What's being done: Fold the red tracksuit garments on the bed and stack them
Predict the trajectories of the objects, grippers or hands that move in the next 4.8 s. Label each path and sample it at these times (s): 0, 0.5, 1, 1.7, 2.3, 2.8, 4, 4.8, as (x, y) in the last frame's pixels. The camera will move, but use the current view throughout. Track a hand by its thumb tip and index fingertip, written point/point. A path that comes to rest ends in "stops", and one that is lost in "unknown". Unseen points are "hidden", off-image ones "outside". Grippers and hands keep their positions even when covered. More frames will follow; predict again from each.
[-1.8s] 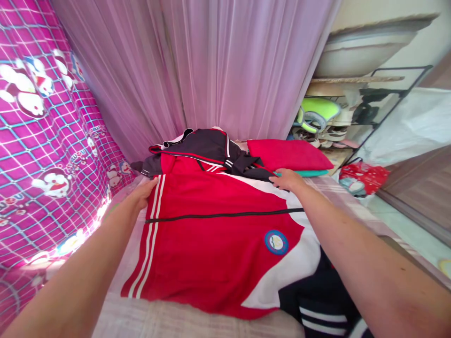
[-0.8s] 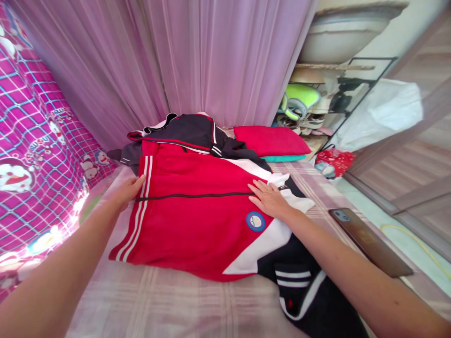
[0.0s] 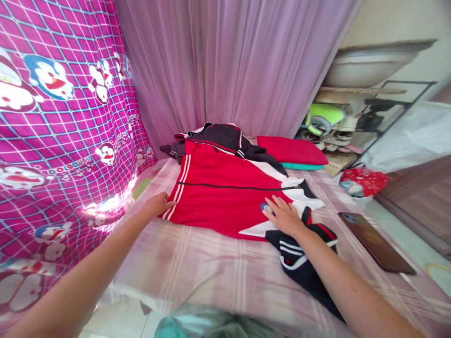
left hand: (174, 201)/(168, 200) (195, 225)/(197, 221) (191, 232)/(187, 233) (213, 208)/(213, 195) stops
right hand: (265, 210)/(265, 198) (247, 236)/(246, 235) (255, 242)/(258, 249) (278, 200)/(283, 193) (322, 192)/(312, 194) (326, 193)/(320, 194) (328, 196)/(322, 196) (333, 237)/(327, 227)

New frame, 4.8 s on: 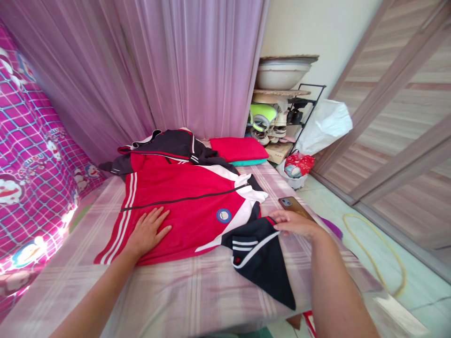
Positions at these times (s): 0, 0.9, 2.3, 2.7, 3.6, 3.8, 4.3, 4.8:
red track jacket with navy sleeves: (189, 206) (187, 207) hidden (188, 207) (196, 205) (199, 203) (200, 204) (196, 205)
left hand: (169, 227)/(169, 212) (170, 227)/(169, 212) (171, 227)/(170, 212) (170, 227)/(170, 213) (180, 204)/(180, 196) (207, 184)/(212, 176) (204, 172)/(206, 172) (180, 171)/(176, 168)
right hand: (273, 227)/(269, 219) (247, 243)/(234, 223) unknown

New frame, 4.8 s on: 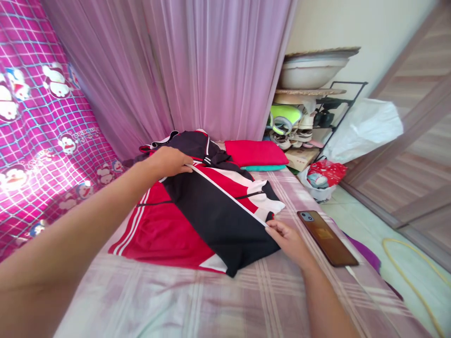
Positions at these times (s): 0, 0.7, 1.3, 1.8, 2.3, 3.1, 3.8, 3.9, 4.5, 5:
left hand: (191, 172)/(188, 169) (215, 210)/(214, 199) (216, 198)/(214, 194) unknown
right hand: (265, 227)/(263, 228) (227, 227)/(230, 211) (232, 227)/(235, 212) (247, 218)/(244, 212) (244, 189)/(238, 190) (254, 193)/(250, 192) stops

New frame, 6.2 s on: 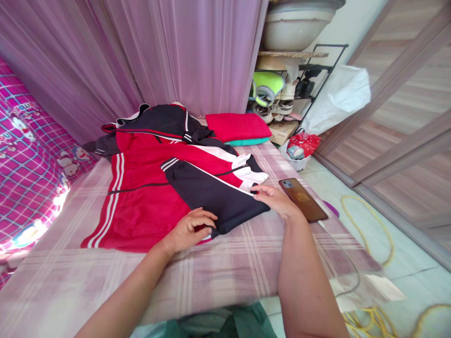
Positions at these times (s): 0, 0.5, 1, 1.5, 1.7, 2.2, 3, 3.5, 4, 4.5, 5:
red track jacket with navy sleeves: (182, 192) (177, 192) (173, 193) (173, 196) (175, 196) (178, 198) (177, 199) (181, 189) stops
left hand: (214, 232)/(217, 234) (216, 246)/(225, 237) (214, 247)/(222, 245) (221, 248)/(223, 242) (241, 258)/(241, 227) (214, 257)/(223, 240) (219, 240)/(219, 234) (206, 194)/(205, 182) (218, 186)/(218, 175) (207, 178)/(204, 166) (207, 178)/(203, 167)
right hand: (251, 197)/(248, 191) (240, 187)/(237, 180) (234, 201)/(231, 189) (241, 206)/(237, 193) (242, 206)/(238, 193) (240, 205)/(237, 193) (236, 205)/(234, 194) (236, 206)/(235, 195) (237, 207)/(234, 196) (229, 207)/(227, 195) (230, 209)/(228, 195)

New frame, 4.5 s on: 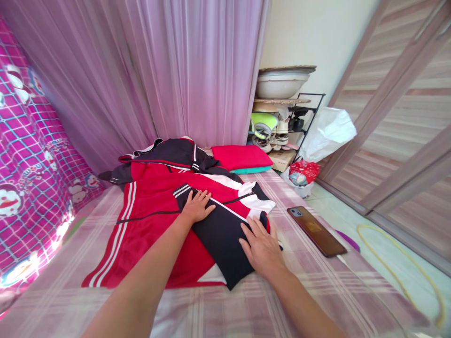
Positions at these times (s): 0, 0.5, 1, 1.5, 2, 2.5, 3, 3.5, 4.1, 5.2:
left hand: (215, 206)/(212, 194) (215, 206)/(211, 195) (206, 231)/(205, 215) (195, 228)/(193, 212) (192, 226)/(192, 215) (192, 226)/(192, 214) (191, 225)/(191, 214) (190, 224)/(188, 214) stops
right hand: (239, 238)/(236, 225) (240, 240)/(238, 225) (244, 239)/(240, 225) (222, 252)/(217, 236) (241, 247)/(235, 234) (225, 247)/(220, 234) (238, 240)/(234, 228) (237, 239)/(234, 230) (257, 231)/(255, 226) (257, 230)/(254, 227)

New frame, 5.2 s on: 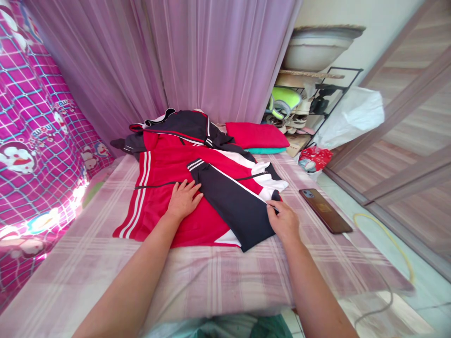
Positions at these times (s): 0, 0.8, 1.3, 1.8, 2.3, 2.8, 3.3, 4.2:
right hand: (269, 205)/(265, 202) (269, 206)/(265, 203) (268, 206)/(265, 203) (268, 205)/(264, 203) (269, 206)/(264, 203) (268, 206)/(264, 203) (268, 205)/(263, 203) (263, 165)/(261, 167)

